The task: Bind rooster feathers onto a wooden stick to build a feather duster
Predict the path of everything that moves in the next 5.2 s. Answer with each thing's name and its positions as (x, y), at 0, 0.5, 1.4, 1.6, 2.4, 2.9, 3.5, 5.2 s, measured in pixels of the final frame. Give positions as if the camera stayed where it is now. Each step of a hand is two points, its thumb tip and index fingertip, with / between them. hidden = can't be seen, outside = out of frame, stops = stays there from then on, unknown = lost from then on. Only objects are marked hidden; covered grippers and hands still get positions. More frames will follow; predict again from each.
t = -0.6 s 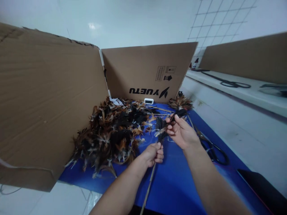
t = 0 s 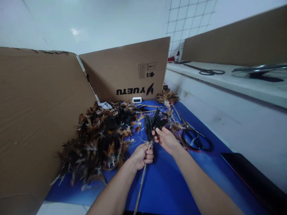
wooden stick with feather head: (146, 164) (146, 164) (145, 165) (144, 164) (150, 168) (147, 169) (143, 166) (146, 170)
bunch of black feathers: (159, 123) (159, 124) (157, 125) (155, 125) (155, 127) (153, 127) (148, 125) (158, 125)
white binding string: (142, 140) (139, 141) (160, 149) (157, 147) (157, 150) (158, 153) (149, 147) hidden
left hand: (152, 144)/(152, 147) (151, 143)/(153, 148) (152, 142)/(152, 148) (150, 140)/(150, 147) (155, 145)/(154, 151) (155, 144)/(151, 151) (147, 139)/(147, 146) (153, 146)/(152, 154)
right hand: (156, 128)/(156, 129) (155, 130)/(156, 130) (153, 130)/(157, 134) (153, 130)/(156, 137) (149, 133)/(148, 141) (148, 135)/(146, 141) (150, 146)/(153, 150) unknown

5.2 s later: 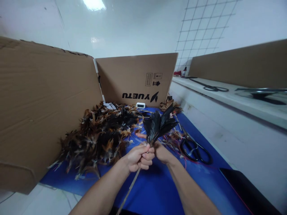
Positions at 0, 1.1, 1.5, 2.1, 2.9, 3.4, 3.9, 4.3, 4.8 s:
bunch of black feathers: (158, 125) (151, 125) (149, 123) (151, 124) (156, 125) (151, 123) stops
left hand: (150, 144)/(149, 152) (146, 140)/(145, 146) unknown

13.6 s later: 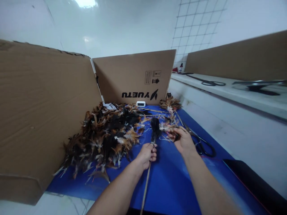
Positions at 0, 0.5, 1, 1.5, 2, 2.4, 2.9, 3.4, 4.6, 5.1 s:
small brown feather tuft: (170, 130) (158, 140) (157, 142) (158, 140) (157, 140) (157, 138) (158, 137) (156, 138) (154, 136) hidden
orange-brown feather bunch: hidden hidden hidden hidden hidden hidden hidden hidden (127, 140) (121, 143)
right hand: (173, 128)/(174, 128) (160, 136)/(162, 136) (157, 138)/(159, 136) (157, 137)/(160, 136) (157, 137)/(159, 136) (164, 131)/(166, 131) (171, 126)/(169, 129) (167, 130)/(168, 129) (116, 160)/(121, 157) (117, 152)/(119, 152)

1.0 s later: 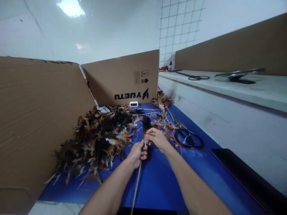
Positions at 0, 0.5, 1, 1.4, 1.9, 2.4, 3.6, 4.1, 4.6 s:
small brown feather tuft: (146, 140) (146, 137) (146, 138) (146, 136) (146, 135) (145, 136) (143, 134) hidden hidden
orange-brown feather bunch: hidden hidden hidden hidden hidden hidden (118, 141) (110, 144) (119, 136)
right hand: (145, 136)/(148, 134) (145, 135)/(149, 134) (145, 135)/(148, 133) (151, 128)/(154, 128) (158, 123)/(157, 126) (155, 127)/(156, 126) (108, 162)/(113, 158) (107, 153)/(109, 153) (122, 140)/(123, 141)

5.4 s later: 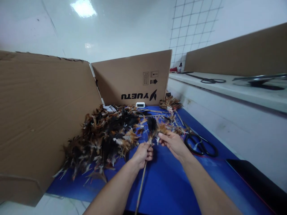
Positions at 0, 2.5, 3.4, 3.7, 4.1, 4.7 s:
bunch of black feathers: (152, 124) hidden (158, 123) stops
orange-brown feather bunch: (162, 131) (156, 140) (157, 136) (157, 135) stops
right hand: (159, 134)/(159, 135) (160, 134)/(161, 144) (152, 136)/(149, 142) (152, 136)/(147, 143) (153, 136)/(147, 142) (153, 137)/(150, 143)

